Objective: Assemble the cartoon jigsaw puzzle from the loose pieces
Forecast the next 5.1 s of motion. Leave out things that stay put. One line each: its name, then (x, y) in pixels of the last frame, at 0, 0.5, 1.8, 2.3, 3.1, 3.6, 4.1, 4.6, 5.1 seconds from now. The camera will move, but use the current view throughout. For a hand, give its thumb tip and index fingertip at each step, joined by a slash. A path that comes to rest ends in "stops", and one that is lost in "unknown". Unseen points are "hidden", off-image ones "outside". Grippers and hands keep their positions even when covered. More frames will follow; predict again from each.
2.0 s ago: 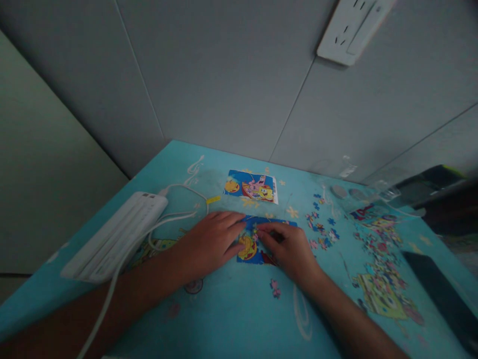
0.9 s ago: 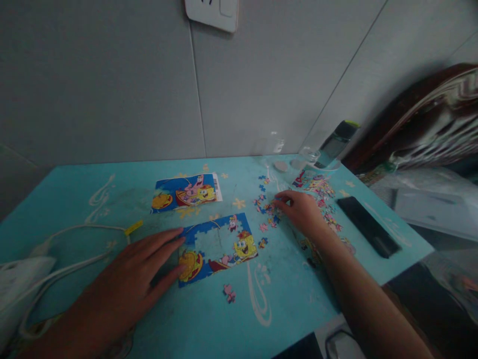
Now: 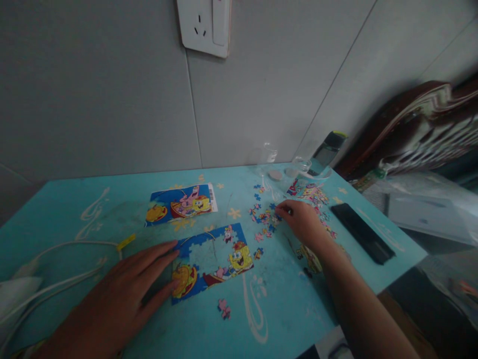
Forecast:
right hand: (279, 211)/(277, 212) (287, 204)/(285, 207) (276, 208)/(274, 204) (275, 210)/(275, 210) (272, 207)/(270, 208) (259, 221)/(259, 221) (259, 221)/(259, 219) (223, 335)/(219, 314) (226, 312)/(223, 310)

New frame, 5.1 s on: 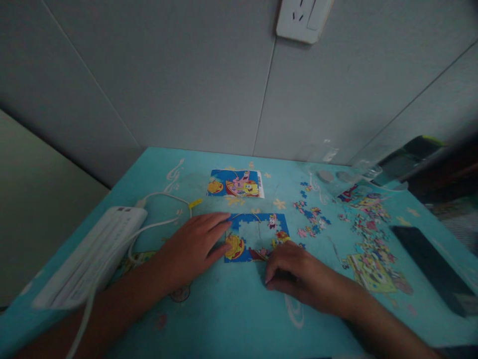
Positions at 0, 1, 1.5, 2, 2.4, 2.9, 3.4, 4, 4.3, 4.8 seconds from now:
pink jigsaw piece: (267, 284) (280, 235) (271, 243) (278, 231) (280, 227) (278, 227) (277, 226) (277, 223) (268, 223) (266, 226)
right hand: (271, 285)/(268, 283) (283, 234)/(279, 236) (276, 244)/(271, 244) (283, 232)/(279, 227) (287, 223)/(282, 223) (284, 224)/(279, 223) (282, 228)/(275, 219) (281, 222)/(275, 221) (271, 223)/(265, 219) (270, 230)/(263, 222)

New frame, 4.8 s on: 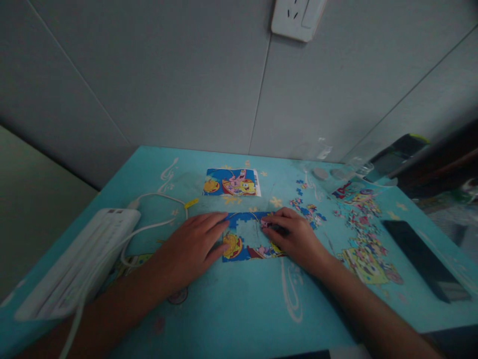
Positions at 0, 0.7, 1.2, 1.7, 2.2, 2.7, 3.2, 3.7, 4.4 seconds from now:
pink jigsaw piece: (264, 224) (265, 223) (265, 224) (267, 223) (275, 225) (269, 229) stops
right hand: (267, 228)/(261, 221) (268, 228)/(263, 223) (268, 229)/(264, 222) (268, 229)/(265, 222) (279, 229)/(277, 223) (272, 235)/(270, 229) (275, 236)/(271, 229) (277, 235)/(273, 231) (276, 236)/(274, 233)

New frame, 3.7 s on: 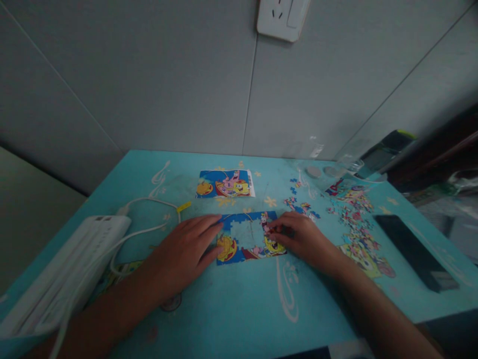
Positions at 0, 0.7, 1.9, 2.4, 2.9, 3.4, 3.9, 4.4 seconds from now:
pink jigsaw piece: (267, 229) (266, 231) (287, 214) stops
right hand: (272, 235)/(267, 230) (270, 236)/(268, 232) (292, 215)/(289, 214) (295, 211)/(292, 211) (297, 194)/(295, 189) (299, 194)/(296, 189) (298, 196)/(295, 193) (297, 195)/(295, 194)

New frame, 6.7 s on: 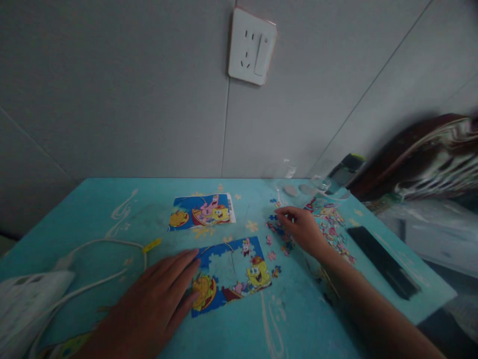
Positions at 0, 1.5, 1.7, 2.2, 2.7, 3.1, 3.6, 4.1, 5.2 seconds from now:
pink and blue jigsaw piece: (276, 216) (249, 258) (247, 266) (244, 269) (247, 270) (260, 242) (247, 269) (247, 272) (253, 258)
right hand: (279, 215)/(275, 214) (254, 257)/(248, 259) (250, 264)/(246, 265) (247, 268)/(244, 269) (249, 270)/(246, 268) (263, 243)/(261, 239) (251, 269)/(248, 266) (251, 281)/(246, 275) (259, 256)/(253, 259)

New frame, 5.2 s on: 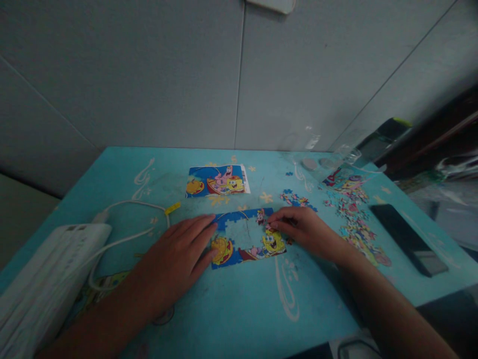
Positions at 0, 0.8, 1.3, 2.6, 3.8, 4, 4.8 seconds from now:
right hand: (274, 224)/(267, 226) (269, 228)/(262, 227) (267, 227)/(261, 227) (266, 227)/(259, 227) (271, 232)/(261, 220) (268, 232)/(258, 222) (266, 231)/(263, 230)

